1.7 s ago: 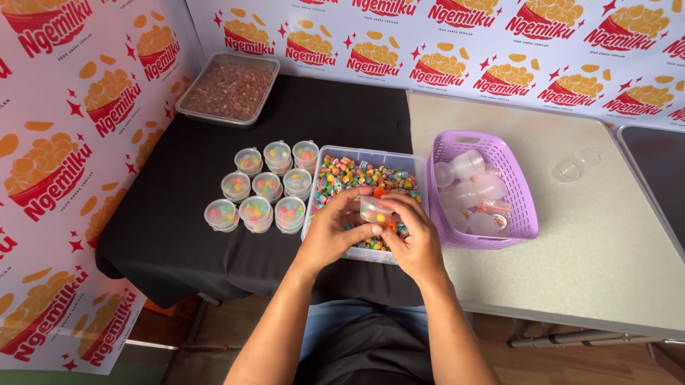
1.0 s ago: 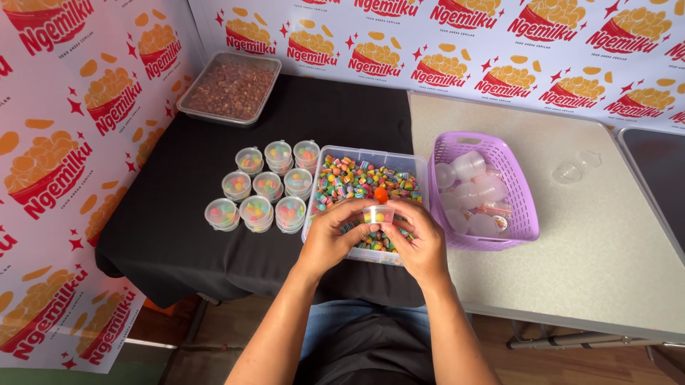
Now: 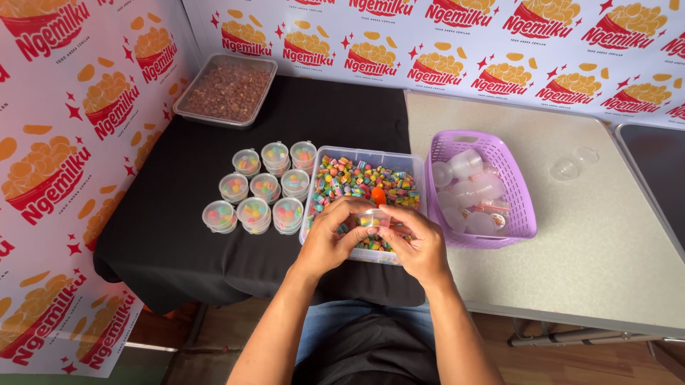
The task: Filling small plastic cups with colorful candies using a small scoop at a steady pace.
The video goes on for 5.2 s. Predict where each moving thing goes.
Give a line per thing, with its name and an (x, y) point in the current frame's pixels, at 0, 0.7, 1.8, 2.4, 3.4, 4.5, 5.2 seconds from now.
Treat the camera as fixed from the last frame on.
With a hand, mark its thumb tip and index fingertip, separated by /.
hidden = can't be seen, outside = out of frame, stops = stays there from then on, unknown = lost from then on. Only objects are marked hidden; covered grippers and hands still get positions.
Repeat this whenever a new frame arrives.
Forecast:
clear lidded candy cup: (374, 219) (376, 218) (253, 168) (258, 178) hidden (263, 180) (263, 180)
left hand: (375, 228)/(373, 210) (381, 232)/(377, 208) (263, 184)/(252, 169) (245, 192)/(250, 178) (284, 171)/(284, 156) (368, 210)/(371, 216) (368, 210)/(370, 215)
right hand: (381, 228)/(384, 209) (380, 224)/(387, 206) (375, 224)/(377, 204) (374, 224)/(373, 205) (373, 225)/(370, 206) (453, 213)/(453, 206) (469, 189)/(467, 180)

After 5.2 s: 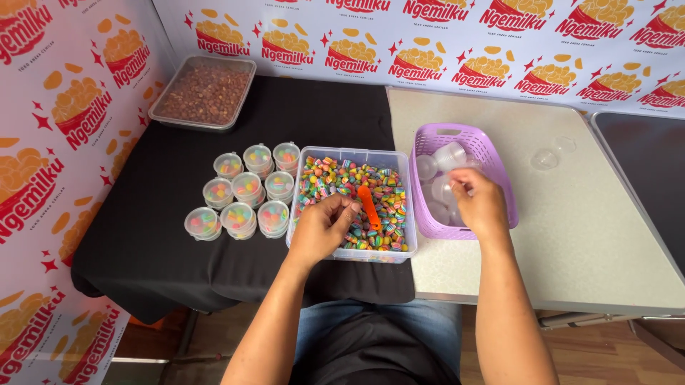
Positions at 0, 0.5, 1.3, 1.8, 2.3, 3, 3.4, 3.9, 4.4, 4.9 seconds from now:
clear cup with hinged lid: (467, 179) (375, 210) (331, 188) (326, 187) (327, 189) (331, 190) (334, 190) (333, 191) (331, 190) (341, 197)
small orange scoop: (369, 207) (369, 207) (369, 207) (366, 203) (389, 176) (388, 179) (386, 185) (380, 194) stops
left hand: (353, 210)/(355, 215) (370, 234)/(359, 188) (347, 203)/(320, 173) (343, 200)/(314, 171) (343, 201)/(314, 170) (348, 205)/(319, 173) (350, 206)/(322, 172) (349, 206)/(323, 172) (349, 206)/(321, 170) (357, 215)/(333, 179)
right hand: (453, 184)/(450, 175) (377, 191)/(366, 193) (377, 200)/(378, 200) (365, 211)/(372, 217) (390, 192)/(392, 185) (390, 178)/(390, 176) (388, 184)/(385, 180) (393, 187)/(383, 189) (392, 188)/(385, 185) (402, 190)/(395, 182)

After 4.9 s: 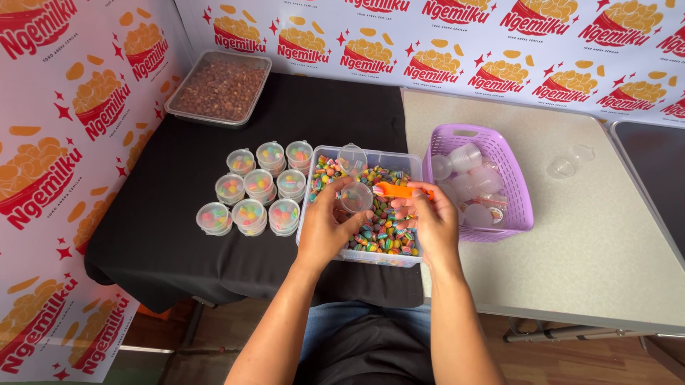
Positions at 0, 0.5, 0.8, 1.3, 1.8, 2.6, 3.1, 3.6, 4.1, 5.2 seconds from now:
small orange scoop: (399, 191) (386, 204) (386, 206) (386, 209) (390, 209) (391, 221) (390, 223) (401, 206) (388, 208) (380, 212)
left hand: (371, 216)/(349, 179) (374, 225)/(361, 186) (377, 225)/(362, 187) (379, 224)/(362, 185) (379, 221)/(361, 184) (364, 217)/(344, 183) (364, 218)/(342, 181) (363, 220)/(347, 182) (370, 230)/(356, 189) (372, 229)/(357, 191)
right hand: (417, 192)/(410, 185) (405, 204)/(396, 196) (402, 207)/(393, 198) (400, 210)/(390, 203) (410, 214)/(401, 204) (402, 218)/(395, 217) (405, 221)/(395, 217) (423, 209)/(413, 200) (405, 208)/(395, 199) (396, 216)/(384, 210)

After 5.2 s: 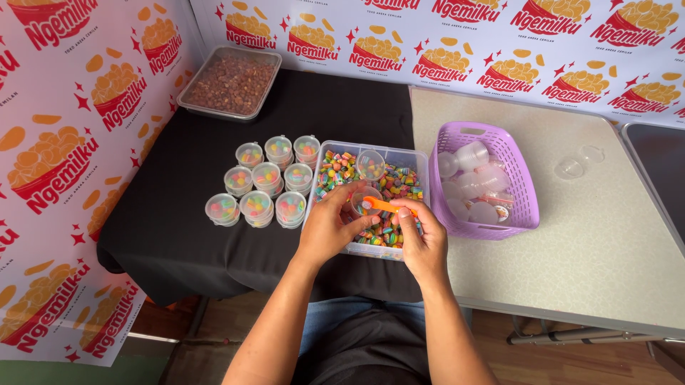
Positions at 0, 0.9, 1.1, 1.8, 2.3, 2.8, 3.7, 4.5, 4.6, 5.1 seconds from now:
clear cup with hinged lid: (366, 202) (352, 189) (352, 189) (338, 182) (339, 182) (346, 188) (368, 205) stops
small orange scoop: (386, 206) (396, 204) (394, 206) (355, 217) (358, 216) (390, 202) (390, 203) (381, 206) stops
left hand: (379, 222)/(364, 185) (368, 207)/(346, 172) (366, 206)/(345, 172) (353, 195)/(326, 160) (355, 195)/(327, 158) (366, 203)/(338, 164) (375, 226)/(368, 187) stops
right hand: (402, 210)/(391, 204) (414, 208)/(404, 200) (407, 210)/(398, 202) (363, 216)/(352, 214) (372, 209)/(361, 208) (411, 198)/(400, 191) (411, 202)/(402, 194) (396, 211)/(384, 202) (395, 213)/(383, 204) (403, 213)/(388, 212)

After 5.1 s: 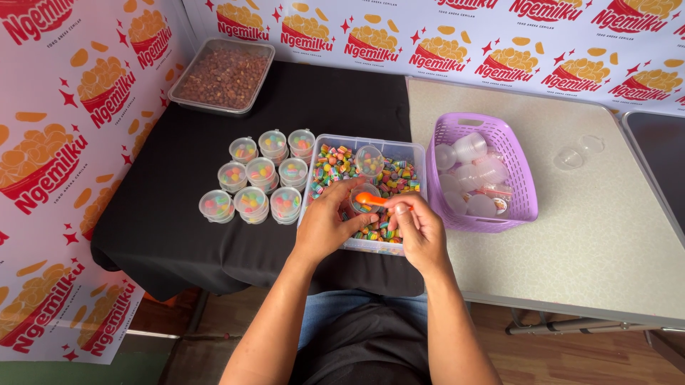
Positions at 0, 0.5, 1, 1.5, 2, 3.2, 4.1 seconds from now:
clear cup with hinged lid: (364, 199) (358, 190) (346, 183) (346, 185) (346, 185) (345, 184) (334, 177)
small orange scoop: (381, 201) (402, 189) (409, 189) (407, 156) (379, 154) (379, 161) (370, 160)
left hand: (374, 220)/(363, 180) (371, 209)/(354, 174) (359, 199)/(340, 167) (361, 204)/(340, 168) (359, 204)/(339, 167) (358, 204)/(337, 166) (352, 194)/(323, 156)
right hand: (401, 206)/(386, 206) (431, 200)/(418, 195) (432, 194)/(424, 186) (418, 162)/(414, 150) (389, 149)/(380, 145) (395, 153)/(384, 152) (384, 155)/(371, 153)

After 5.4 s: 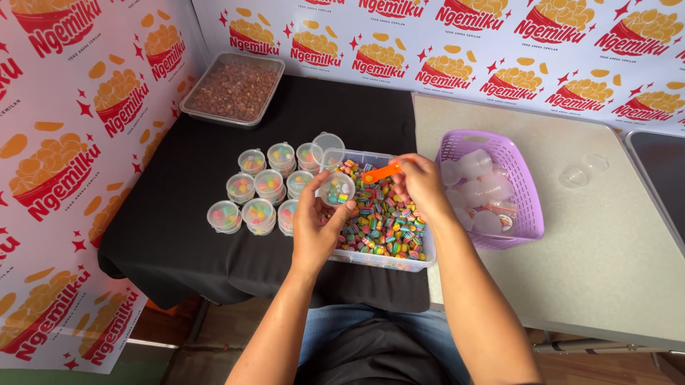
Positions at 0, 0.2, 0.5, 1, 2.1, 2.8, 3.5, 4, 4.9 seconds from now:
clear cup with hinged lid: (336, 189) (348, 197) (357, 204) (368, 213) (368, 212) (368, 212) (361, 202) stops
small orange scoop: (382, 172) (398, 180) (399, 199) (390, 208) (386, 212) (389, 205) (415, 205) (419, 234) (412, 221)
left hand: (353, 203)/(323, 169) (367, 211)/(343, 179) (372, 225)/(351, 186) (379, 233)/(366, 195) (378, 231)/(365, 194) (377, 230)/(364, 193) (372, 223)/(356, 188) (373, 218)/(357, 184) (376, 219)/(356, 180)
right hand: (402, 160)/(390, 161) (420, 170)/(407, 167) (425, 191)/(412, 188) (413, 202)/(400, 197) (403, 208)/(390, 206) (411, 209)/(397, 203) (429, 210)/(422, 202) unknown

